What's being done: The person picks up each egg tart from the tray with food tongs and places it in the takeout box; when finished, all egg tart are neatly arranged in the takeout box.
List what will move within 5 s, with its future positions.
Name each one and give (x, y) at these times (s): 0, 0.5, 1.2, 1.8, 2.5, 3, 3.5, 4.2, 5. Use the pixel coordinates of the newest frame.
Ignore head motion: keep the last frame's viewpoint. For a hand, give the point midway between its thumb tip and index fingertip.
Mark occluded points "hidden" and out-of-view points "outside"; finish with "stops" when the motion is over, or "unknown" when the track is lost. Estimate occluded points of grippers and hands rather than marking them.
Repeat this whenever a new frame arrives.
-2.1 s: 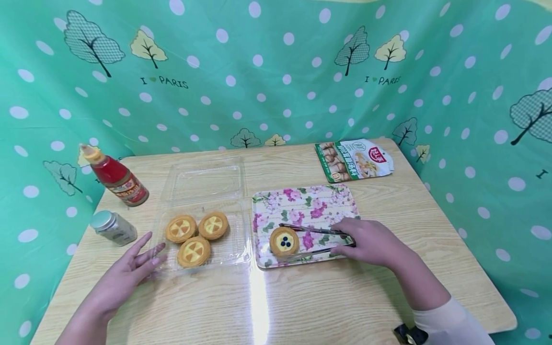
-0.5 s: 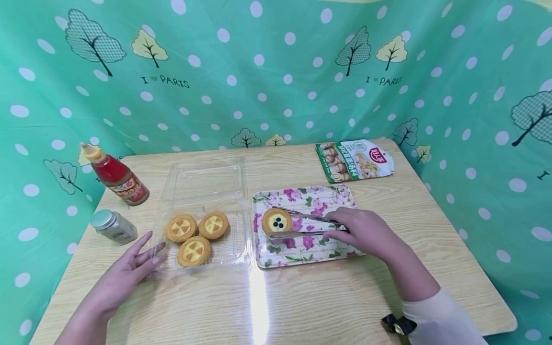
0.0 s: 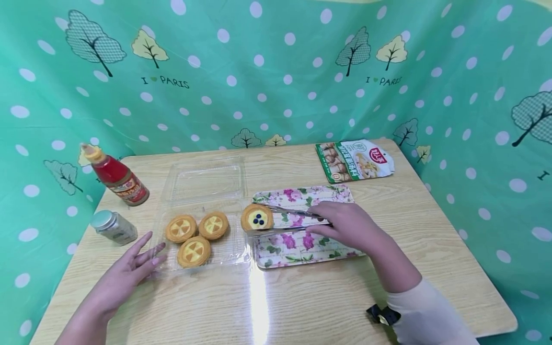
metal food tongs: (292, 219) (276, 224) (260, 231) (256, 234) (264, 225) (292, 197) (330, 184) (378, 196) (385, 210)
blueberry-topped egg tart: (257, 219) (240, 227) (226, 237) (224, 244) (229, 245) stops
right hand: (305, 222) (287, 227) (270, 232) (266, 235) (273, 226) (301, 200) (340, 193) (386, 206) (396, 224)

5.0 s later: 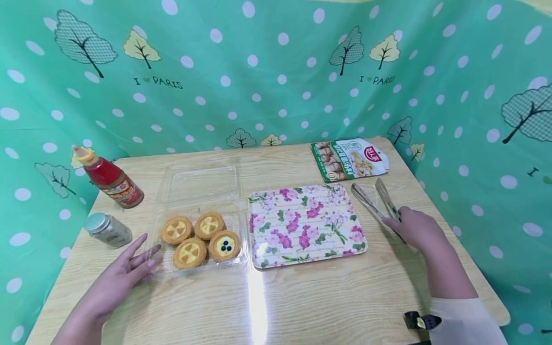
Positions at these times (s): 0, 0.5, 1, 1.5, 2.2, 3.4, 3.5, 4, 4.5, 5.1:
clear plastic takeout box: (199, 220) (199, 220) (199, 220) (199, 220) (199, 220) (199, 231) stops
left hand: (144, 247) (144, 247) (136, 231) (139, 205) (148, 206) (148, 207) (144, 207) (144, 212) (140, 231) (141, 274)
right hand: (391, 221) (382, 232) (369, 209) (293, 174) (235, 193) (234, 198) (234, 198) (234, 194) (236, 203) (240, 229)

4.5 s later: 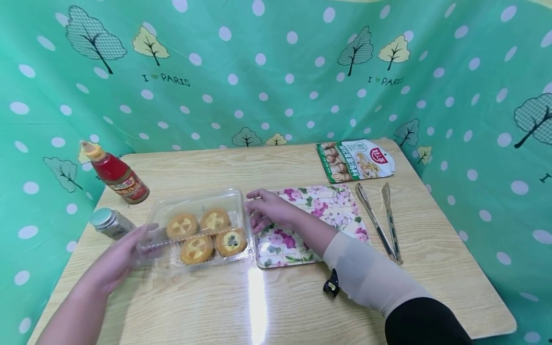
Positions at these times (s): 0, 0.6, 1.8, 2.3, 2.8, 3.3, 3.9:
blueberry-topped egg tart: (231, 241) (231, 241) (233, 227) (232, 226) (233, 226) (233, 225) hidden
clear plastic takeout box: (201, 230) (202, 232) (206, 217) (206, 217) (205, 216) (205, 215) hidden
left hand: (145, 227) (146, 270) (154, 249) stops
right hand: (241, 202) (244, 228) stops

